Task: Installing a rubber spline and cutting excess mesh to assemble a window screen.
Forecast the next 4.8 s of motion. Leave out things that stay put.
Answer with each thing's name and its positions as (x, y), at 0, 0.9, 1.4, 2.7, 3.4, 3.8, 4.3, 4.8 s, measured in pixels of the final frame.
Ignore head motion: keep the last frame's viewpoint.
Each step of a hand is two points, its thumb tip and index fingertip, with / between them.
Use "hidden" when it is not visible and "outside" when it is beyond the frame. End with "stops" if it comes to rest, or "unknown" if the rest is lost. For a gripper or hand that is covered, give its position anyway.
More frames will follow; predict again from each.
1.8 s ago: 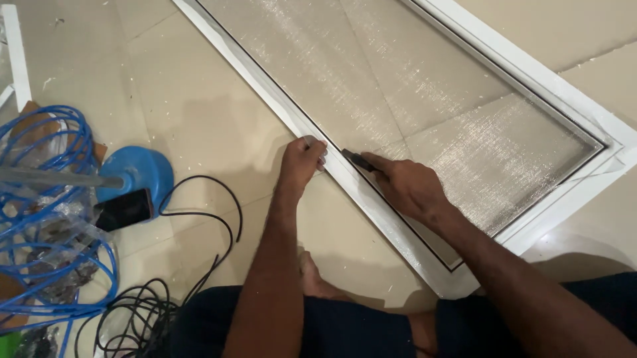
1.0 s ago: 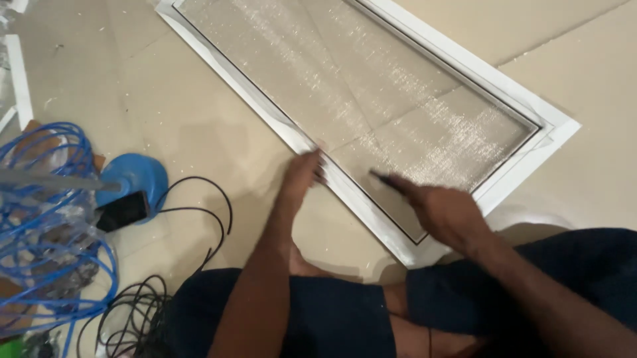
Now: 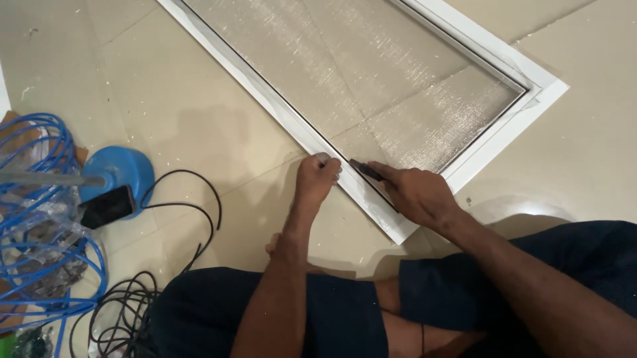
white-framed mesh window screen: (353, 68) (345, 56) (328, 48) (320, 39) (333, 43) stops
black and orange utility knife: (369, 171) (449, 180) (439, 162) (411, 189) (394, 189) stops
left hand: (336, 162)/(338, 172) (378, 192)/(375, 196) (399, 201)/(378, 199) (365, 177)/(359, 187) (363, 180)/(358, 191) (363, 179)/(358, 191) (373, 180)/(359, 187) (366, 183)/(360, 188)
right hand: (384, 184)/(371, 161) (462, 197)/(456, 167) (451, 178)/(448, 153) (424, 204)/(418, 176) (407, 204)/(394, 178) (403, 204)/(390, 177) (400, 203)/(387, 176) (406, 205)/(388, 175)

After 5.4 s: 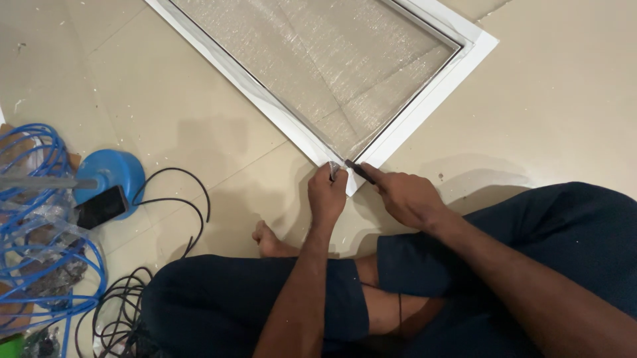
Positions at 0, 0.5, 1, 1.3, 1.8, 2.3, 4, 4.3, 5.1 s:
white-framed mesh window screen: (314, 38) (311, 35) (300, 31) (295, 35) (295, 35) (295, 35) (295, 35) (295, 35) (349, 95)
black and orange utility knife: (363, 172) (358, 170) (360, 173) (369, 175) (363, 157) (375, 133) hidden hidden (201, 124)
left hand: (342, 170)/(339, 176) (341, 170)/(336, 178) (338, 170)/(335, 178) (329, 165)/(335, 171) (349, 143)/(355, 153) (356, 135)/(361, 146) (394, 194)/(395, 180) (210, 122)/(198, 113) (191, 129)/(201, 137)
right hand: (378, 189)/(364, 161) (379, 192)/(361, 164) (381, 196)/(362, 167) (385, 191)/(376, 162) (366, 165)/(370, 141) (363, 141)/(374, 124) unknown

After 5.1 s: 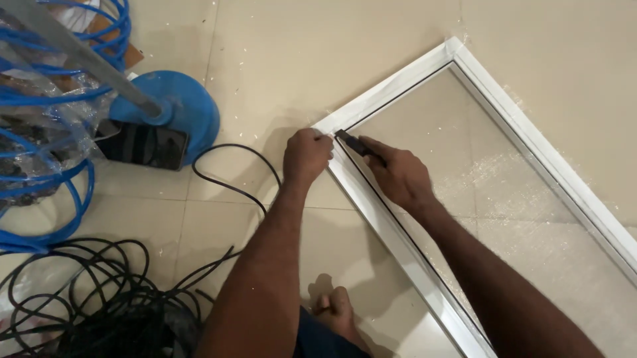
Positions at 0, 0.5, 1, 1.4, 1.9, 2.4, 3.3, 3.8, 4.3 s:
white-framed mesh window screen: (508, 219) (507, 223) (514, 235) (526, 252) (536, 246) (545, 261) (568, 329) (576, 310) (590, 299)
black and orange utility knife: (356, 145) (352, 147) (390, 186) (425, 199) (412, 207) (476, 309) (566, 342) (510, 315) (500, 317)
left hand: (329, 135)/(328, 148) (329, 132)/(328, 140) (325, 132)/(328, 141) (361, 165)/(355, 176) (365, 173)/(357, 181) (356, 167)/(355, 176) (460, 302)/(451, 315) (448, 284)/(441, 290) (450, 281)/(444, 291)
right hand: (368, 159)/(365, 138) (367, 160)/(355, 139) (405, 201)/(390, 180) (436, 221)/(429, 191) (427, 223)/(416, 199) (506, 332)/(468, 295) outside/(580, 331) (528, 338)/(516, 303) (519, 339)/(501, 307)

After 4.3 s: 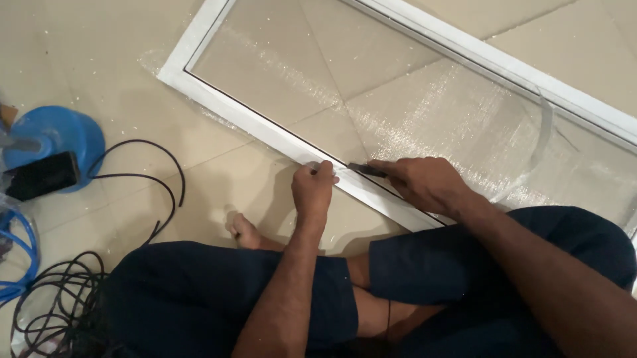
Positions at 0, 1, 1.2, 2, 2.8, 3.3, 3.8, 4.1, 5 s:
white-framed mesh window screen: (408, 114) (397, 112) (401, 114) (402, 116) (397, 110) (407, 101) (389, 37) (390, 20) (426, 28)
black and orange utility knife: (369, 170) (369, 170) (366, 171) (468, 159) (368, 202) (387, 207) (437, 134) (439, 144) (392, 160)
left hand: (327, 163)/(332, 174) (325, 163)/(330, 171) (325, 163)/(329, 171) (298, 147)/(312, 151) (286, 134)/(277, 143) (304, 133)/(299, 143) (330, 149)/(334, 149) (281, 117)/(265, 99) (293, 155)/(282, 170)
right hand: (388, 180)/(369, 162) (390, 182)/(371, 161) (388, 181)/(366, 163) (457, 190)/(452, 174) (381, 215)/(382, 210) (391, 218)/(401, 218) (439, 157)/(453, 141) (440, 154)/(442, 152) (399, 176)/(404, 171)

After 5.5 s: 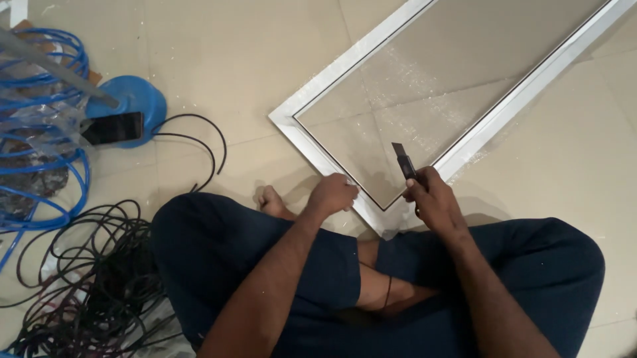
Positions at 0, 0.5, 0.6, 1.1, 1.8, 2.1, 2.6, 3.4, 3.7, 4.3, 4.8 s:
white-framed mesh window screen: (438, 72) (420, 76) (420, 76) (397, 77) (398, 84) (394, 85) (398, 85) (415, 86) (417, 87) (424, 76) (425, 75)
black and orange utility knife: (407, 168) (375, 154) (354, 148) (302, 114) (297, 117) (294, 119) (295, 120) (338, 146) (327, 151) (364, 187) (404, 172)
left hand: (355, 187)/(350, 197) (266, 114)/(264, 127) (270, 116)/(269, 128) (283, 113)/(284, 122) (280, 120)/(279, 122) (280, 121)/(281, 123) (279, 119)/(281, 123) (300, 140)/(299, 148) (295, 142)/(299, 147) (288, 136)/(289, 140) (342, 175)/(337, 185)
right hand: (408, 180)/(411, 179) (381, 165)/(380, 151) (362, 155)/(361, 140) (311, 122)/(306, 109) (311, 123)/(301, 112) (311, 126)/(297, 113) (310, 128)/(297, 113) (344, 155)/(341, 139) (337, 158)/(330, 145) (380, 200)/(357, 178) (409, 185)/(405, 163)

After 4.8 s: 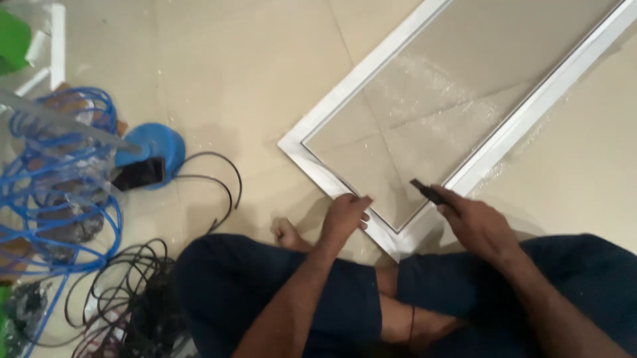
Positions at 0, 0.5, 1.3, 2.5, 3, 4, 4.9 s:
white-framed mesh window screen: (448, 92) (449, 69) (433, 81) (439, 81) (440, 81) (435, 81) (471, 48)
black and orange utility knife: (432, 195) (403, 186) (384, 182) (426, 205) (420, 183) (410, 201) hidden
left hand: (366, 198)/(362, 208) (355, 173)/(355, 183) (357, 168)/(357, 180) (396, 226)/(372, 191) (383, 203)/(373, 187) (375, 189)/(368, 193) (369, 182)/(364, 185)
right hand: (438, 209)/(433, 185) (414, 197)/(407, 175) (396, 192)/(388, 174) (428, 194)/(420, 199) (425, 173)/(413, 178) (419, 214)/(417, 195) unknown

